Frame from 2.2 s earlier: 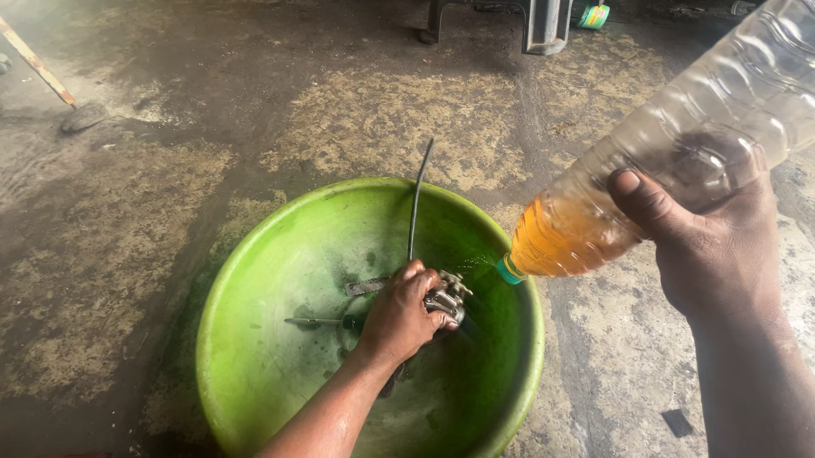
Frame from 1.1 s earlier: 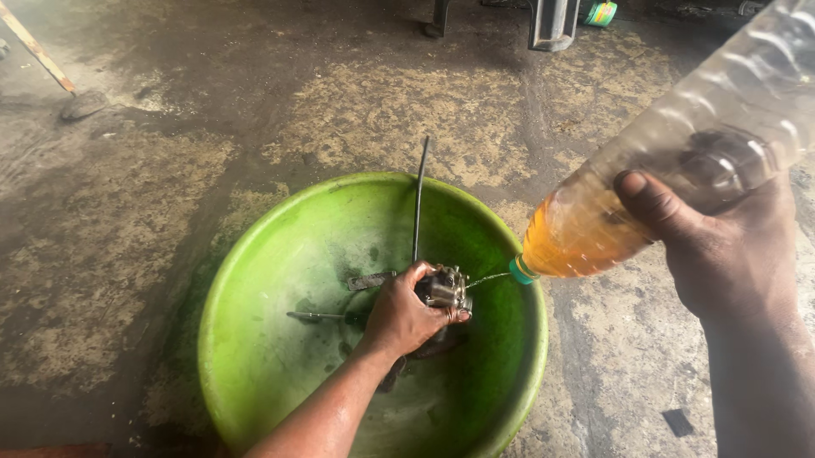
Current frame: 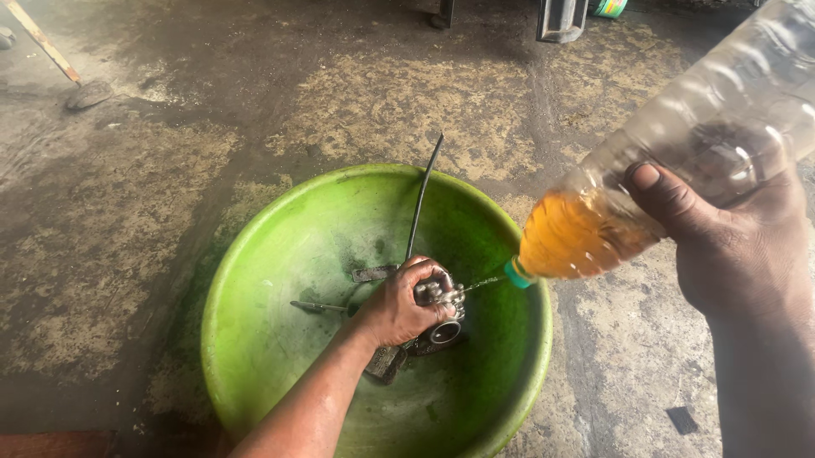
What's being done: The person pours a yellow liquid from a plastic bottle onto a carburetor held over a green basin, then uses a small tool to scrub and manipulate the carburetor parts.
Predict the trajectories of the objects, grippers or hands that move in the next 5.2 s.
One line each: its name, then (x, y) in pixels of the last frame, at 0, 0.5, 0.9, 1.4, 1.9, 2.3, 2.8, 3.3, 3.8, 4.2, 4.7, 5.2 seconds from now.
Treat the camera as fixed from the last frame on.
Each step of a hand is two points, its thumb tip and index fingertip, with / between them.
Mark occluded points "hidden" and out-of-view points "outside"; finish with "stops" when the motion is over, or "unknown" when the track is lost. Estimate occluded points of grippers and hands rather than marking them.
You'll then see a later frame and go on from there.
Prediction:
clear plastic bottle with green cap: (678, 153) (673, 152) (673, 152) (664, 153) (684, 157) (698, 152) (690, 149) (680, 152) (671, 156) (660, 157) (662, 157) (668, 152)
metal carburetor with black hose: (436, 303) (421, 305) (422, 310) (425, 303) (434, 312) (428, 308) (424, 313) (424, 319) (435, 321) (437, 322) (447, 320) (447, 313)
left hand: (453, 312)/(446, 288) (416, 276)/(429, 275) (427, 290)/(422, 285) (438, 286)/(419, 287) (438, 308)/(437, 289) (414, 272)/(406, 276) (418, 298)/(424, 283) (423, 293)/(414, 289) (425, 314)/(426, 306) (423, 307)/(418, 298) (427, 300)/(425, 300) (409, 306)/(412, 308)
right hand: (642, 179)/(694, 122) (649, 176)/(704, 121) (649, 170)/(704, 119) (625, 184)/(682, 134) (680, 171)/(711, 102) (693, 154)/(726, 114) (685, 146)/(708, 118) (663, 153)/(679, 125) (655, 155)/(672, 121) (644, 164)/(659, 128) (637, 167)/(669, 122) (629, 166)/(669, 123)

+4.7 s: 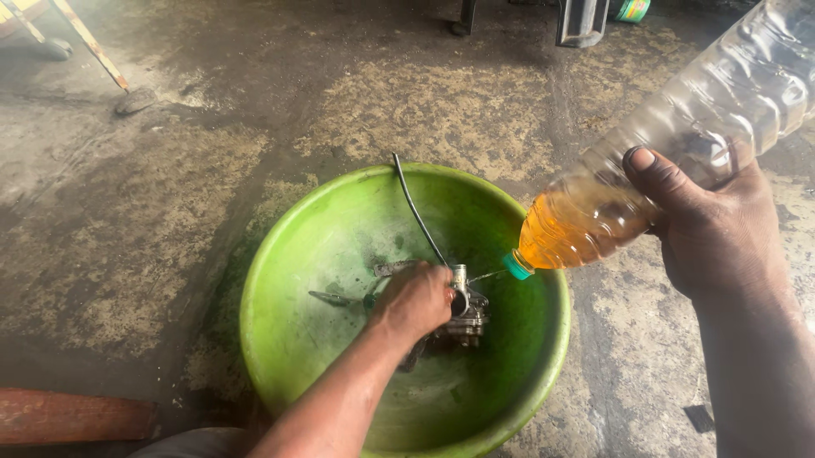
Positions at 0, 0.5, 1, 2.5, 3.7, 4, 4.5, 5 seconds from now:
clear plastic bottle with green cap: (670, 150) (675, 146) (686, 143) (680, 145) (664, 147) (657, 146) (662, 145) (658, 151)
metal carburetor with black hose: (463, 313) (463, 307) (469, 305) (463, 302) (457, 301) (454, 297) stops
left hand: (444, 293)/(442, 294) (426, 298)/(429, 302) (439, 286)/(448, 290) (433, 306)/(433, 297) (434, 301)/(437, 290) (441, 318)/(446, 322) (428, 301)/(431, 281) (441, 273)/(447, 260)

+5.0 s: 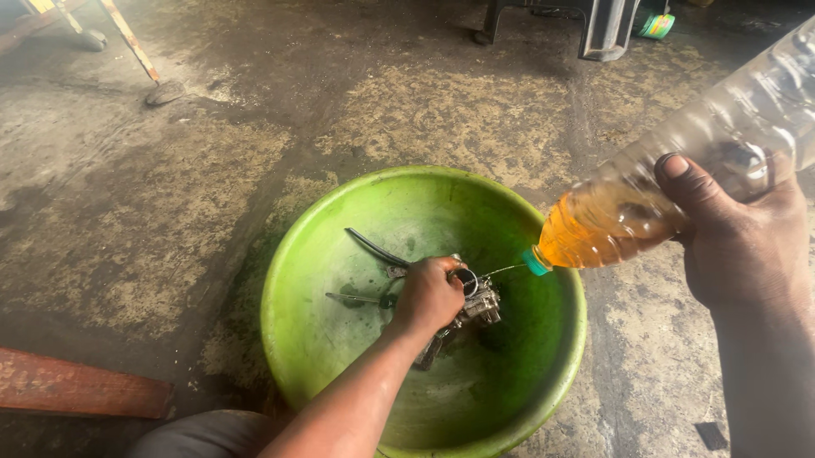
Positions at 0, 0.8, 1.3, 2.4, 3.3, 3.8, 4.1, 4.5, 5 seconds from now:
clear plastic bottle with green cap: (688, 162) (710, 158) (689, 161) (680, 163) (673, 163) stops
metal carburetor with black hose: (475, 298) (478, 318) (483, 306) (481, 306) (486, 298) (484, 295) (485, 297) (481, 297) (476, 297)
left hand: (457, 275)/(464, 262) (466, 288)/(466, 284) (464, 287)/(464, 279) (458, 286)/(457, 279) (461, 282)/(458, 278) (452, 284)/(452, 288) (458, 291)/(457, 287) (455, 296)/(448, 293) (452, 304)/(450, 303)
right hand: (677, 161)/(712, 128) (680, 164)/(732, 122) (666, 165)/(719, 128) (664, 164)/(716, 129) (653, 165)/(710, 134) (659, 167)/(714, 135) (665, 168)/(716, 132) (654, 169)/(708, 131) (653, 170)/(705, 135)

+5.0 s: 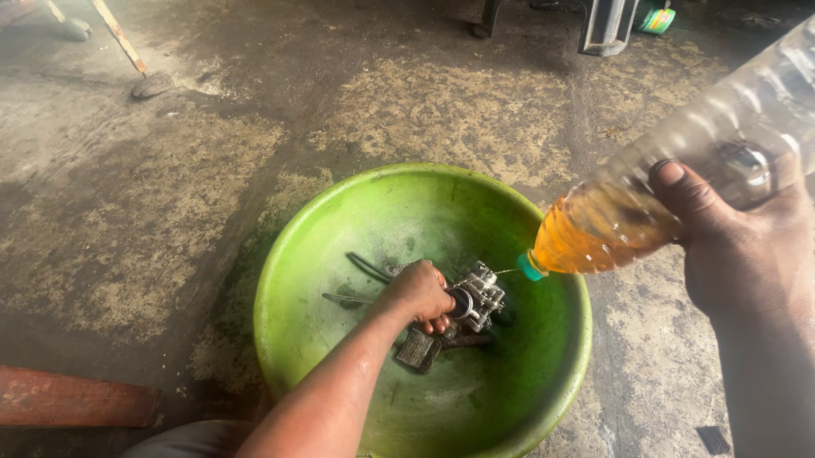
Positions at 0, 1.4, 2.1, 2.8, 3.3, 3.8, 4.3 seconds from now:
clear plastic bottle with green cap: (685, 167) (689, 165) (694, 165) (705, 161) (703, 160) (706, 159) (693, 162)
metal carburetor with black hose: (475, 298) (473, 287) (444, 281) (460, 302) (463, 297) stops
left hand: (450, 305)/(448, 303) (460, 289)/(459, 264) (439, 269)/(432, 250) (435, 311)/(456, 292) (433, 299)/(454, 292) (461, 304)/(446, 290) (447, 300)/(449, 296)
right hand: (667, 171)/(721, 134) (668, 170)/(722, 131) (689, 159)/(736, 133) (676, 161)/(725, 128) (673, 161)/(720, 126) (666, 165)/(718, 131) (653, 176)/(709, 139)

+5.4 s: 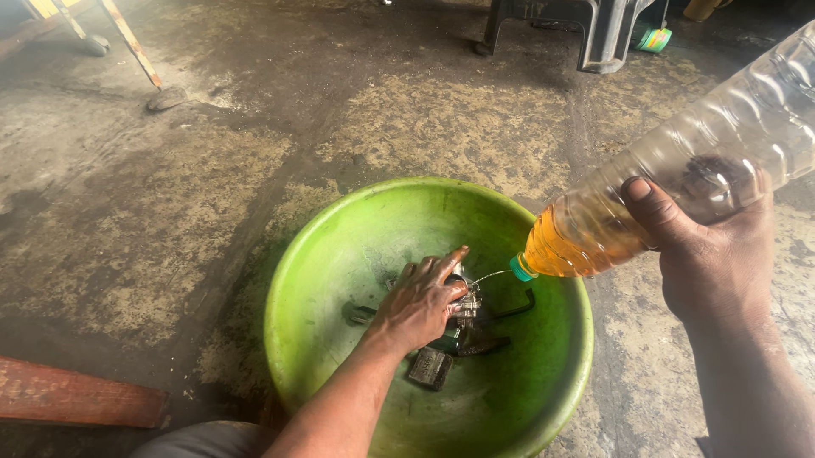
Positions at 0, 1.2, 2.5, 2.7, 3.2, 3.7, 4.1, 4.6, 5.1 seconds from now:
clear plastic bottle with green cap: (672, 177) (684, 180) (679, 169) (684, 166) (684, 166) (681, 163) (682, 168) (681, 162) (695, 163)
left hand: (442, 300)/(463, 289) (442, 305)/(457, 303) (465, 317)/(466, 284) (466, 314)/(474, 290) (471, 314)/(468, 293) (455, 309)/(465, 290) (456, 311)/(465, 281) (478, 318)/(450, 292) (445, 304)/(466, 286)
right hand: (635, 189)/(691, 151) (656, 180)/(702, 154) (628, 196)/(694, 164) (644, 189)/(692, 156) (642, 186)/(688, 154) (633, 192)/(702, 163) (654, 179)/(690, 157) (630, 190)/(701, 158) (651, 188)/(719, 152)

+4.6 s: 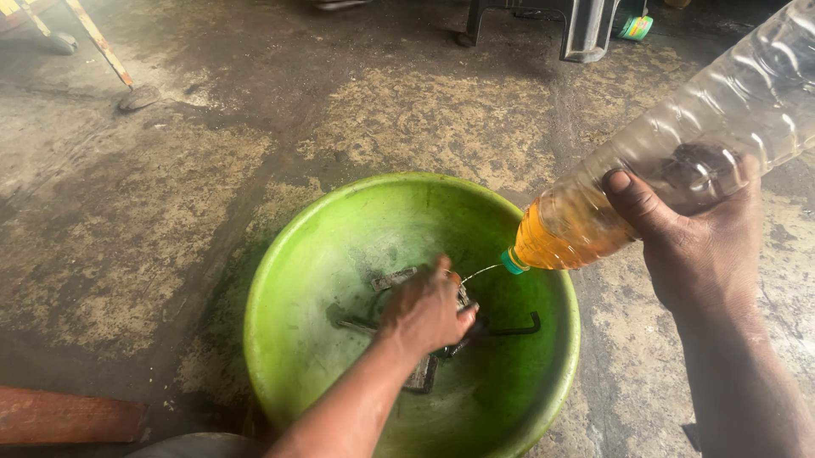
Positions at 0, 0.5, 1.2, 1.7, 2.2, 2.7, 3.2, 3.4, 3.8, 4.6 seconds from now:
left hand: (467, 314)/(439, 289) (433, 302)/(454, 283) (441, 306)/(451, 289) (441, 303)/(454, 292) (443, 304)/(454, 292) (464, 311)/(456, 291) (448, 293)/(439, 287) (446, 301)/(438, 303) (449, 301)/(437, 288) (446, 306)/(446, 298)
right hand: (612, 182)/(683, 148) (633, 180)/(700, 142) (617, 188)/(686, 147) (616, 187)/(689, 144) (617, 188)/(678, 144) (610, 190)/(683, 154) (609, 183)/(680, 143) (604, 188)/(678, 149) (614, 185)/(683, 145) (594, 194)/(672, 149)

